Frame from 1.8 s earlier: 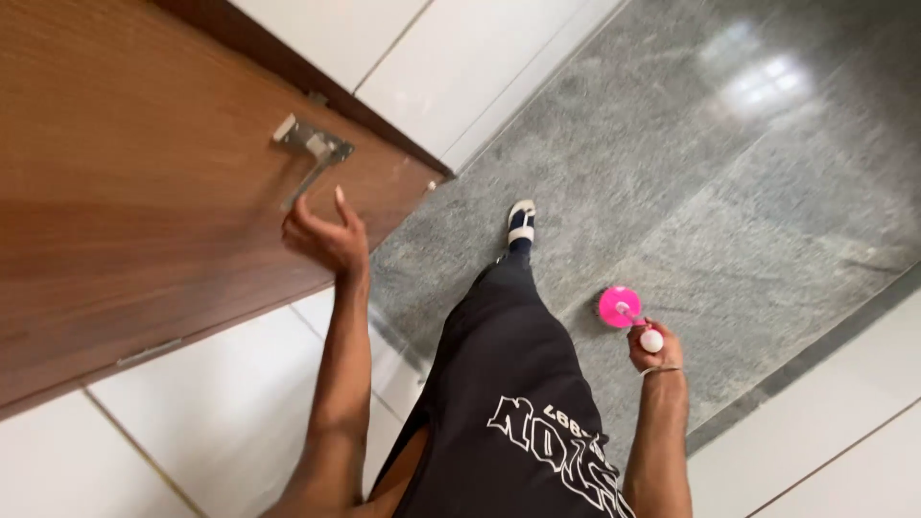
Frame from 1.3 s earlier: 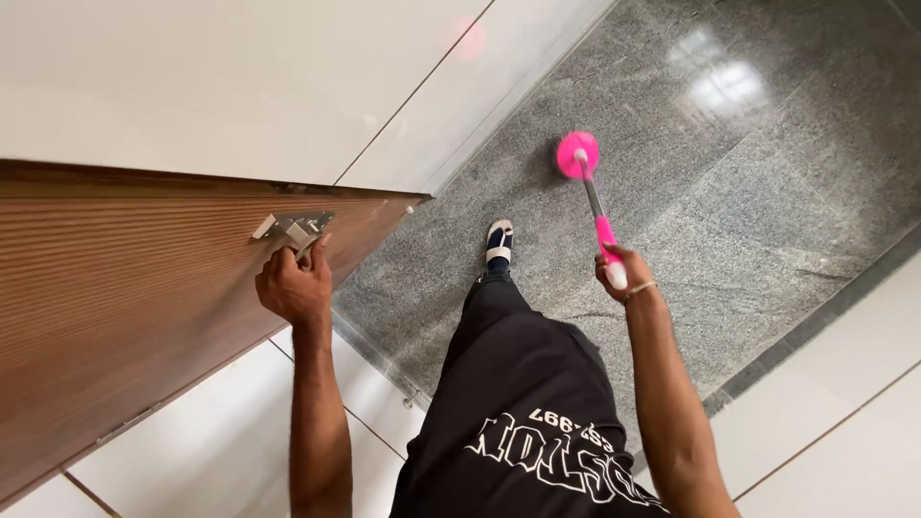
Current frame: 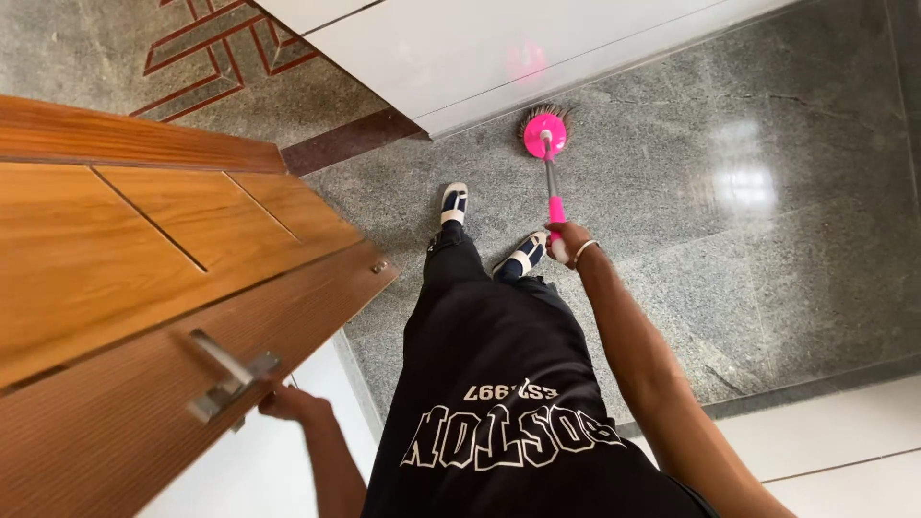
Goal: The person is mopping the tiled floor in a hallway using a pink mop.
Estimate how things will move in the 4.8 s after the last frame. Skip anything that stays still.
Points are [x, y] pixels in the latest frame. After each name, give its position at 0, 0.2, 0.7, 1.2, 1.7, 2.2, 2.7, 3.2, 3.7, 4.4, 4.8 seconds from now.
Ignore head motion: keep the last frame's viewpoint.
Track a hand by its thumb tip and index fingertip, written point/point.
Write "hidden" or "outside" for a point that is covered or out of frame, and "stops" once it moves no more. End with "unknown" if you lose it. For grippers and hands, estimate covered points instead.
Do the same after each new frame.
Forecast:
pink spin mop: [551, 178] [543, 176] [499, 176] [457, 187] [437, 297] [440, 319] [401, 178] [400, 196] [395, 317] [417, 194] [422, 134]
wooden door with metal lever handle: [158, 302] [141, 287] [145, 277] stops
left hand: [262, 375]/[258, 389] [254, 365]/[256, 374] [358, 206]/[367, 210] [428, 217]/[423, 236] [410, 323]/[407, 316] [408, 337]/[404, 335] [358, 194]/[364, 202] [357, 215]/[361, 222] [356, 319]/[356, 317] [362, 196]/[369, 199] [376, 133]/[378, 146]
right hand: [545, 222]/[548, 231] [536, 221]/[535, 228] [451, 211]/[460, 216] [426, 219]/[432, 222] [406, 332]/[392, 324] [411, 332]/[397, 329] [361, 191]/[371, 193] [365, 209]/[378, 210] [368, 313]/[362, 303] [379, 179]/[376, 185] [375, 121]/[382, 125]

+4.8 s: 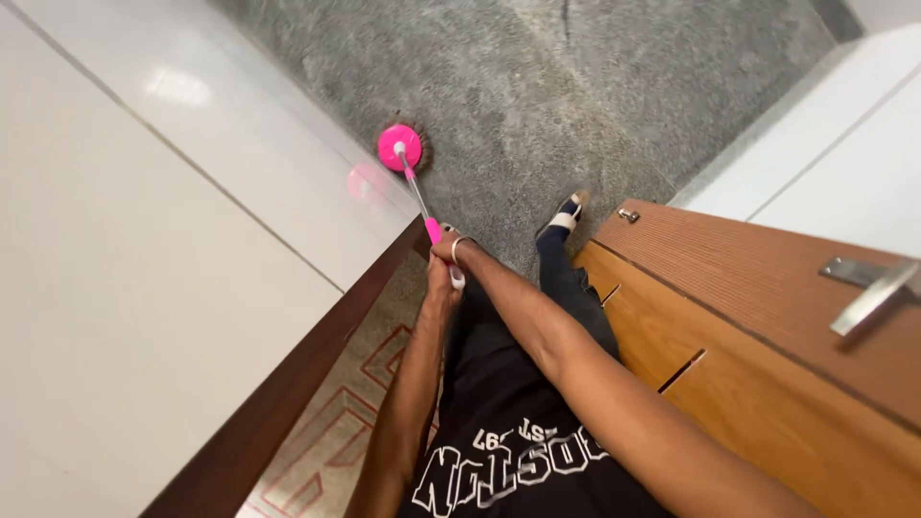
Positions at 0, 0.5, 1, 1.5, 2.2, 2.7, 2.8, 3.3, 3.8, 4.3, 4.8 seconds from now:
pink spin mop: [420, 200] [544, 241] [588, 277] [532, 301] [443, 293] [495, 363] [494, 368] [474, 394] [408, 335] [422, 382] [484, 427]
left hand: [439, 238]/[452, 232] [563, 295]/[559, 286] [574, 323]/[575, 317] [494, 340]/[488, 346] [429, 341]/[434, 351] [480, 403]/[477, 411] [481, 415]/[477, 422] [453, 424]/[454, 427] [386, 395]/[390, 402] [411, 422]/[414, 427] [463, 479]/[469, 478]
right hand: [434, 251]/[436, 246] [543, 289]/[540, 302] [561, 304]/[560, 308] [492, 314]/[492, 318] [420, 324]/[427, 311] [464, 374]/[466, 372] [468, 386]/[469, 380] [449, 381]/[446, 380] [381, 360]/[383, 361] [412, 409]/[412, 407] [459, 407]/[451, 405]

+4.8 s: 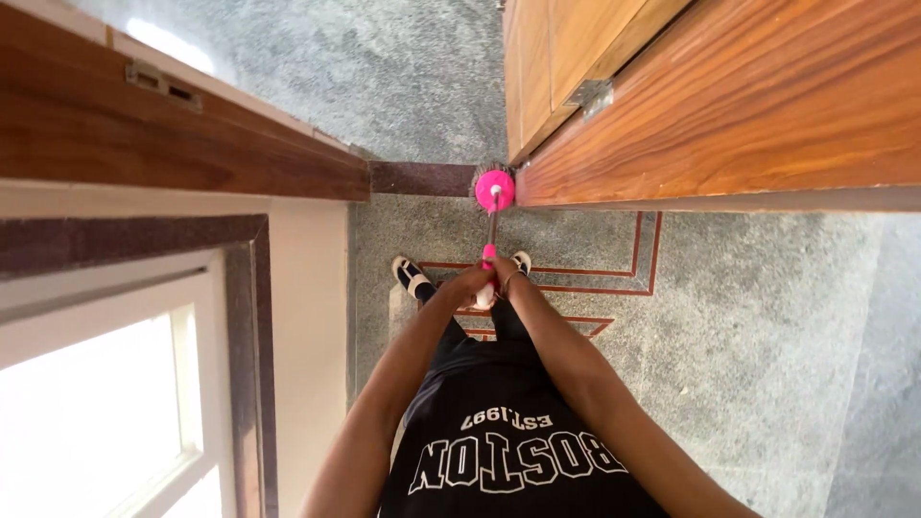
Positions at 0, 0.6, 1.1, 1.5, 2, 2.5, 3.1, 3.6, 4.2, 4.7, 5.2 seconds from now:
pink spin mop: [492, 233] [466, 237] [371, 287] [399, 290] [534, 319] [541, 315] [373, 347] [380, 339] [528, 369] [612, 386] [482, 376]
left hand: [474, 255]/[483, 255] [454, 277]/[463, 271] [382, 328]/[393, 325] [429, 320]/[439, 316] [545, 366]/[549, 371] [532, 338]/[533, 347] [360, 389]/[382, 384] [407, 365]/[417, 366] [547, 425]/[541, 416] [586, 422]/[587, 418] [448, 412]/[455, 418]
right hand: [482, 257]/[476, 263] [457, 273]/[455, 284] [370, 333]/[377, 335] [420, 326]/[416, 327] [533, 356]/[525, 362] [531, 338]/[523, 357] [343, 399]/[359, 409] [384, 373]/[390, 380] [557, 426]/[538, 422] [577, 399]/[568, 409] [438, 417]/[440, 426]

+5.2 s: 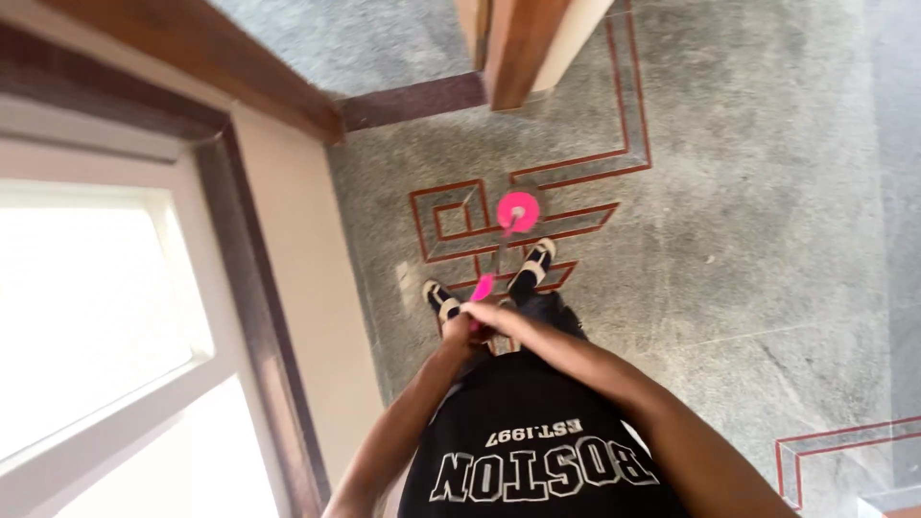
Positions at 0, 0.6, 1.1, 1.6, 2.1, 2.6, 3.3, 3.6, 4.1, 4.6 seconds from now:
pink spin mop: [497, 259] [402, 302] [477, 287] [650, 282] [601, 281] [422, 343] [455, 340] [569, 340] [652, 329] [558, 346]
left hand: [471, 306]/[479, 310] [424, 338]/[433, 337] [540, 320]/[551, 322] [676, 337]/[681, 340] [592, 325]/[597, 340] [435, 393]/[444, 400] [514, 362]/[530, 362] [615, 378]/[623, 380] [653, 373]/[653, 373] [541, 396]/[541, 400]
right hand: [461, 308]/[466, 320] [415, 355]/[420, 358] [510, 328]/[510, 334] [631, 323]/[622, 319] [570, 312]/[568, 323] [417, 400]/[427, 400] [500, 357]/[495, 355] [609, 373]/[595, 368] [623, 349]/[619, 361] [526, 390]/[531, 395]

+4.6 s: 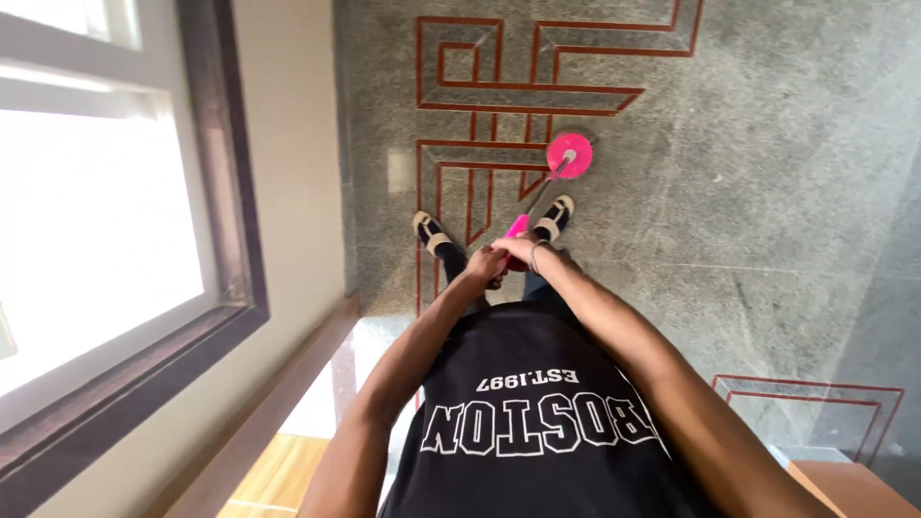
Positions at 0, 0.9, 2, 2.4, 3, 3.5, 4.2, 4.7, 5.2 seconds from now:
pink spin mop: [535, 201] [397, 217] [603, 231] [544, 227] [364, 268] [434, 269] [647, 272] [550, 283] [407, 317]
left hand: [505, 247]/[504, 254] [447, 251]/[429, 238] [578, 306]/[567, 264] [521, 302]/[516, 270] [402, 319]/[401, 313] [488, 314]/[476, 325] [627, 312]/[624, 306] [524, 319]/[523, 325] [421, 365]/[420, 360]
right hand: [491, 239]/[495, 247] [424, 245]/[423, 242] [582, 270]/[575, 268] [512, 255]/[510, 262] [379, 313]/[382, 303] [455, 303]/[455, 310] [623, 304]/[619, 302] [510, 307]/[515, 313] [405, 347]/[413, 349]

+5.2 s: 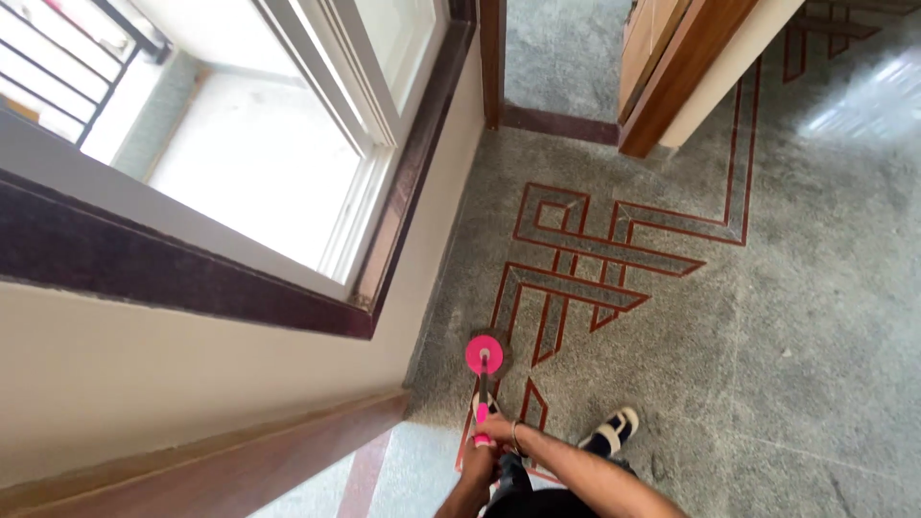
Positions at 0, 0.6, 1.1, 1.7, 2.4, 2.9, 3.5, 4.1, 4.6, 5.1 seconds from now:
pink spin mop: [484, 391] [544, 392] [696, 435] [636, 417] [478, 385] [571, 387] [752, 406] [610, 385] [452, 399] [517, 412]
left hand: [493, 442]/[492, 437] [605, 436]/[607, 439] [684, 479]/[684, 486] [622, 441]/[625, 448] [499, 418]/[502, 411] [642, 435]/[653, 440] [792, 406]/[808, 418] [577, 413]/[591, 420] [451, 450]/[463, 453] [582, 466]/[593, 475]
right hand: [469, 431]/[476, 437] [558, 418]/[553, 417] [673, 453]/[668, 459] [602, 426]/[606, 444] [488, 421]/[491, 428] [607, 430]/[594, 426] [730, 438]/[713, 435] [584, 408]/[584, 426] [436, 445]/[454, 447] [541, 455]/[529, 462]

